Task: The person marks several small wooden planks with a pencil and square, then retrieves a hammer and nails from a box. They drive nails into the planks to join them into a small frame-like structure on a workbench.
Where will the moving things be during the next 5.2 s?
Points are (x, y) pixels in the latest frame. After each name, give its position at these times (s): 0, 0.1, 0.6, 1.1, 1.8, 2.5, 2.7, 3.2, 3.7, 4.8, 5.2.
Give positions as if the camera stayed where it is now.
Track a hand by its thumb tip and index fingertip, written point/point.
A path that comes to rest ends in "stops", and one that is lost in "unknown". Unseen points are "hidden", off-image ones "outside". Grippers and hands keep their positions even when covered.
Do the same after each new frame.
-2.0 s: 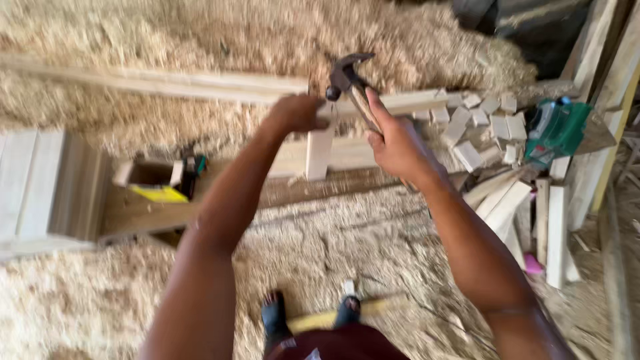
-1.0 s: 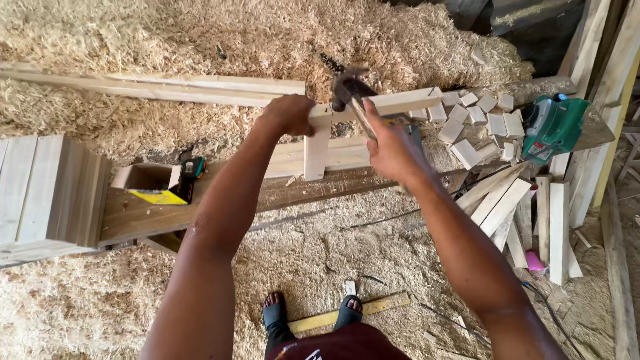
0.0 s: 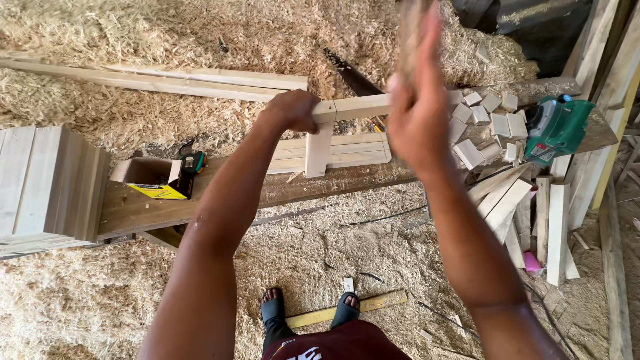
claw hammer with wooden handle: (410, 35) (354, 122) (359, 117) (359, 122) (359, 158) (352, 156) stops
T-shaped wooden plank assembly: (340, 112) (335, 116) (338, 114) (335, 115) (338, 115) (342, 117) (343, 115) (332, 117) (334, 115) (328, 91) (304, 122)
left hand: (312, 134)/(314, 117) (312, 133)/(314, 113) (316, 135)/(315, 114) (315, 135)/(315, 117) (313, 129)/(310, 119) (314, 133)/(315, 121) (315, 132)/(316, 119) (306, 113)/(300, 101) (165, 159)/(159, 157) (315, 134)/(310, 124) (302, 134)/(303, 137)
right hand: (398, 68)/(432, 20) (364, 127)/(365, 80) (374, 149)/(366, 103) (368, 154)/(369, 107) (358, 171)/(363, 148) (354, 165)/(356, 143) (349, 139)/(349, 134) (328, 120)/(327, 105) (317, 128)/(313, 103) (298, 102)/(287, 82) (317, 141)/(307, 131)

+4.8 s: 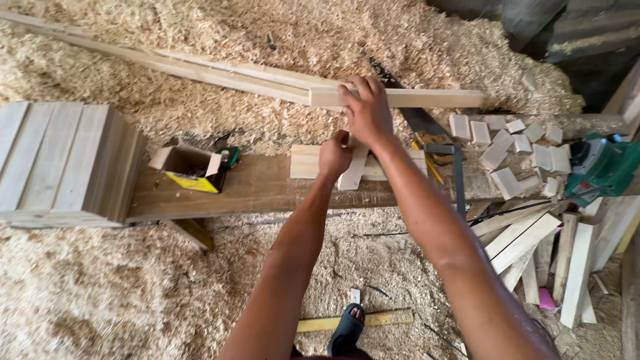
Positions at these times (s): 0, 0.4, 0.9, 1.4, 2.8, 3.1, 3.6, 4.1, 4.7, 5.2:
T-shaped wooden plank assembly: (376, 102) (341, 129) stops
handful of nails: hidden hidden hidden (210, 139) hidden hidden hidden hidden hidden (252, 129)
left hand: (354, 143)/(350, 133) (339, 141)/(339, 145) (325, 137)/(326, 130) (213, 136)/(206, 133) (203, 157)/(206, 152) (195, 148)/(202, 144) (188, 126)/(194, 131) (182, 140)/(187, 136) (185, 139)/(193, 137) (222, 111)/(240, 103)
right hand: (346, 110)/(339, 89) (355, 151)/(345, 139) (330, 143)/(327, 135) (203, 139)/(202, 134) (203, 168)/(191, 160) (197, 166)/(189, 159) (197, 161)/(194, 158) (206, 175)/(202, 166) (197, 157)/(202, 153) (246, 129)/(247, 130)

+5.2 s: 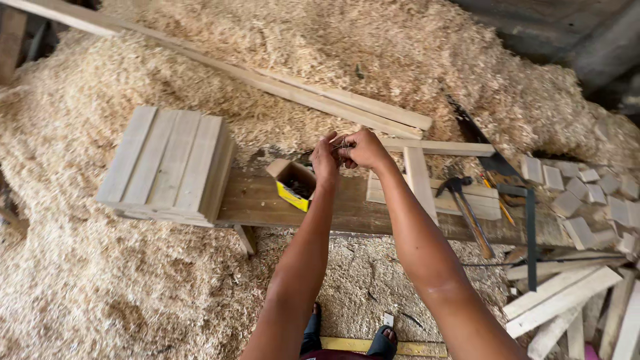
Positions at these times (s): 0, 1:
handful of nails: (343, 152) (425, 184)
left hand: (320, 133)/(334, 127) (415, 165)/(427, 164)
right hand: (338, 151)/(338, 152) (431, 182)/(429, 178)

